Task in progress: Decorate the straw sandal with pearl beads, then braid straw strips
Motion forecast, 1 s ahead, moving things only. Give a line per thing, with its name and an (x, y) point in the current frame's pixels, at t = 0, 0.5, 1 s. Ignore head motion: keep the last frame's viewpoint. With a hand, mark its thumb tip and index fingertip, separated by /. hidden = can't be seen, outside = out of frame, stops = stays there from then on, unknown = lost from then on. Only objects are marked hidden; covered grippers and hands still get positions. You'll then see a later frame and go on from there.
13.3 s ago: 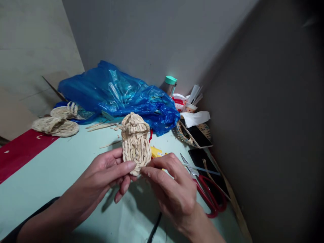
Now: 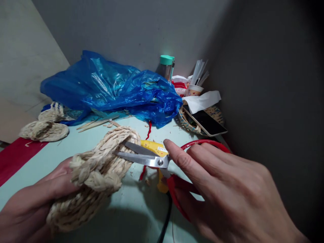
right hand: (179, 174)/(167, 145) (181, 171)/(169, 147) (181, 165)/(172, 150)

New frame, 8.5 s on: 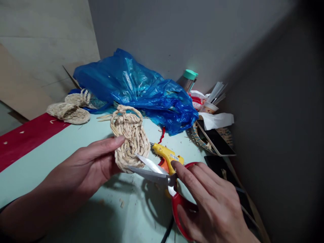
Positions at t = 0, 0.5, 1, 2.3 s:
woven straw sandal: (130, 139) (132, 140) (133, 143) (132, 152)
red-handled scissors: (174, 184) (173, 187) (171, 186) (163, 198)
left hand: (128, 136)/(138, 131) (132, 142)/(138, 135) (133, 146)/(137, 150) (132, 153)/(139, 153)
right hand: (177, 193)/(172, 165) (178, 189)/(170, 165) (182, 189)/(169, 170) (176, 199)/(161, 180)

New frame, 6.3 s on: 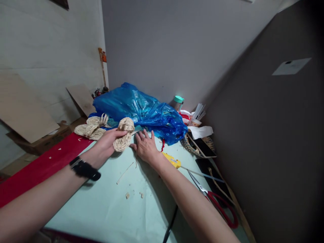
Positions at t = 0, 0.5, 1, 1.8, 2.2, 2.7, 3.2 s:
woven straw sandal: (124, 134) (135, 124) (135, 131) (143, 147) (140, 149) (137, 152) (143, 161)
yellow hot glue gun: (172, 161) (172, 161) (172, 161) (172, 161) (172, 161) (173, 160) (167, 157)
left hand: (127, 127)/(130, 128) (138, 118)/(137, 119) (140, 127)/(140, 127) (146, 152)/(149, 143) (143, 150)/(147, 144) (139, 149)/(145, 143) (146, 157)/(144, 160)
right hand: (129, 143)/(135, 135) outside/(89, 200) (133, 206)/(145, 175) (153, 201)/(145, 196) (169, 176)/(176, 182) (176, 168)/(179, 170) (171, 163)/(168, 160)

